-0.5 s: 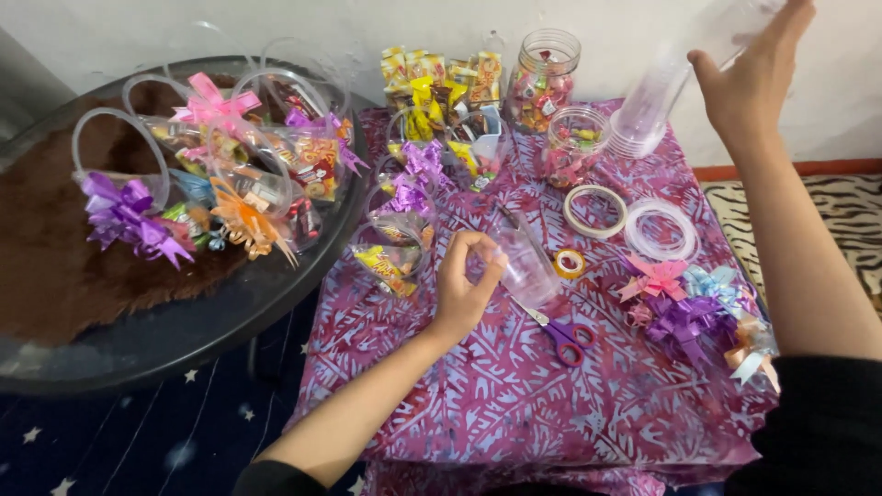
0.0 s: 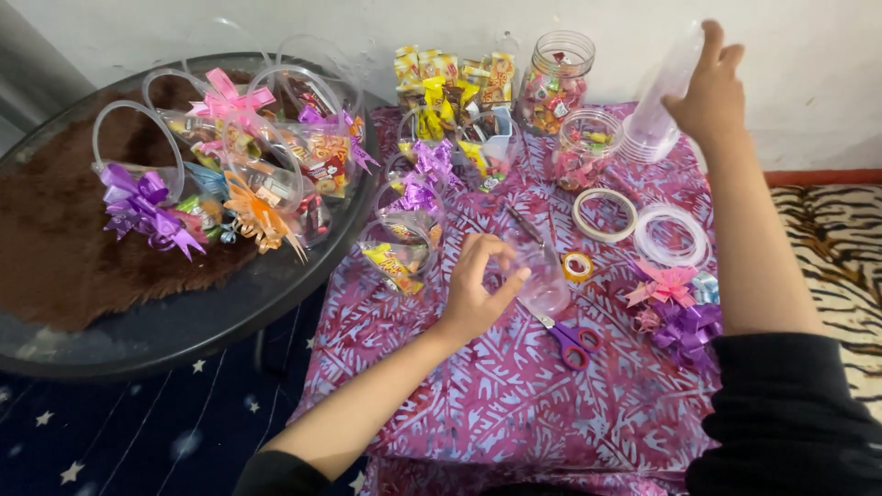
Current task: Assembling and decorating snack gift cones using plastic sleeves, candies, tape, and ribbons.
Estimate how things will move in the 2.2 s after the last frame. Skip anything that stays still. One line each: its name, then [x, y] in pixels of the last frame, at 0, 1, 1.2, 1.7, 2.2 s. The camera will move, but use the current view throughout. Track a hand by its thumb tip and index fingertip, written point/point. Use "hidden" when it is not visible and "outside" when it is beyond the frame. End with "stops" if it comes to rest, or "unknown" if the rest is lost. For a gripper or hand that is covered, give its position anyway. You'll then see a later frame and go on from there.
single clear plastic cup: [539, 278] [538, 272] [545, 271] [499, 234] [498, 235]
left hand: [525, 270]/[514, 261] [542, 288]/[501, 221] [542, 289]/[521, 219] [506, 250]/[473, 197] [506, 253]/[479, 200]
right hand: [668, 98]/[703, 29] [548, 311]/[564, 251] [552, 311]/[552, 264] [570, 286]/[575, 246] [574, 283]/[571, 258]

